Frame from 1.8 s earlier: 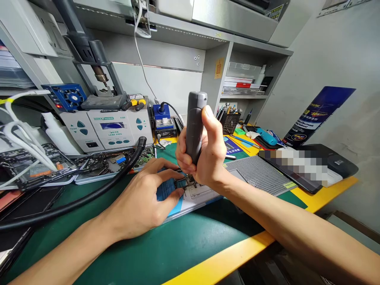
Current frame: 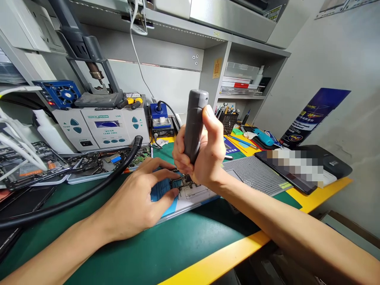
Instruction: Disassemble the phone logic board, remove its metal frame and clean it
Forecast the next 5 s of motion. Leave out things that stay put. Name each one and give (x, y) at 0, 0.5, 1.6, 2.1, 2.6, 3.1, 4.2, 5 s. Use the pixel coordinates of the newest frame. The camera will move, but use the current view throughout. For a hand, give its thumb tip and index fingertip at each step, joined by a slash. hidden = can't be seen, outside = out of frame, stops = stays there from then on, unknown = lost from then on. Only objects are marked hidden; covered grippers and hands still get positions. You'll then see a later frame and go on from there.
right hand: (205, 110)/(187, 156) (199, 109)/(189, 158) (197, 108)/(190, 158) (196, 110)/(187, 158) (195, 111)/(184, 153) (193, 113)/(180, 153) (203, 111)/(181, 153) (202, 110)/(180, 152)

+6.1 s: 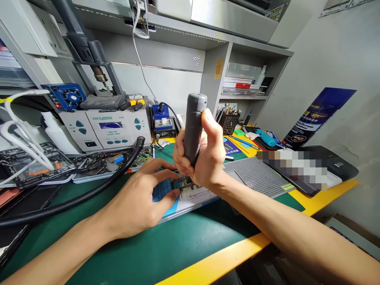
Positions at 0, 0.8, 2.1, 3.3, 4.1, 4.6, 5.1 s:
grey handheld rotary grinding pen: (193, 131) (239, 111) (228, 120) (212, 127) (204, 128) stops
left hand: (179, 191)/(186, 179) (178, 191)/(188, 179) (177, 191)/(184, 170) (177, 192)/(180, 175) stops
right hand: (197, 112)/(187, 156) (258, 91)/(231, 120) (246, 98)/(224, 123) (224, 102)/(203, 142) (212, 104)/(196, 145) stops

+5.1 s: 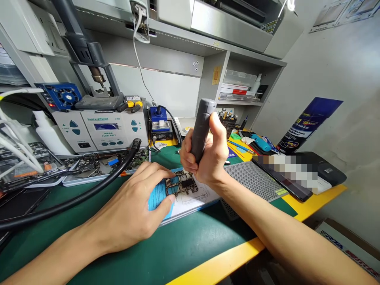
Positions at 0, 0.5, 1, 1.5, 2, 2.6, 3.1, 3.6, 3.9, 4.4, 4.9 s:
grey handheld rotary grinding pen: (201, 133) (202, 133) (204, 132) (208, 132) (203, 132) (195, 130) (192, 135) stops
left hand: (172, 196)/(176, 180) (172, 196)/(175, 181) (172, 197)/(176, 181) (172, 196)/(177, 182) (173, 197)/(178, 186) stops
right hand: (210, 111)/(193, 151) (211, 111)/(194, 150) (213, 111)/(197, 148) (217, 111)/(201, 142) (192, 121)/(195, 145) (176, 134)/(198, 152) (167, 147)/(186, 163) (165, 149)/(186, 163) (166, 148)/(184, 163) (166, 149)/(186, 163) (166, 150)/(188, 162)

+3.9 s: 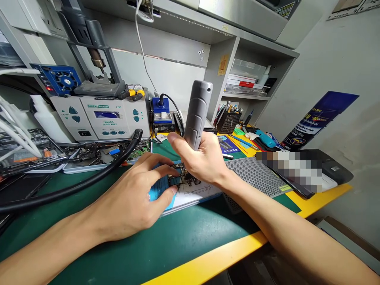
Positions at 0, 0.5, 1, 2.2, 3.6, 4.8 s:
right hand: (169, 136)/(187, 153) (170, 137)/(190, 153) (169, 138)/(192, 152) (167, 137)/(180, 153) stops

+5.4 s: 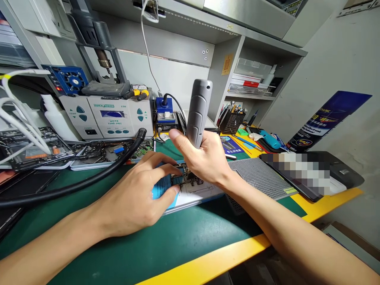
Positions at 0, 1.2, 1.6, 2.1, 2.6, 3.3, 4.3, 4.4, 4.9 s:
grey handheld rotary grinding pen: (196, 123) (196, 123) (199, 122) (199, 123) (199, 123) (200, 122) (231, 130) (237, 128) (225, 133)
right hand: (169, 134)/(180, 149) (171, 133)/(192, 153) (172, 131)/(193, 152) (174, 131)/(195, 152) (175, 129)/(195, 151) (176, 127)/(197, 151) (205, 127)/(216, 153) (204, 131)/(216, 156) (193, 138)/(208, 160)

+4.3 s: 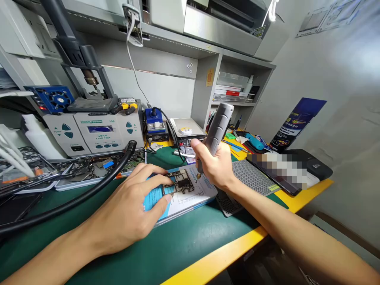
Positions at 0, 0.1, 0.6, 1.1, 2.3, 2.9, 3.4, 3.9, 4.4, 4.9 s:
grey handheld rotary grinding pen: (214, 139) (218, 137) (208, 142) (209, 142) (210, 142) (211, 142) (208, 142) stops
right hand: (190, 138)/(203, 160) (190, 142)/(203, 163) (180, 149)/(196, 167) (180, 152)/(199, 169) (180, 153)/(201, 168) (180, 153)/(202, 167) (179, 154)/(202, 168) stops

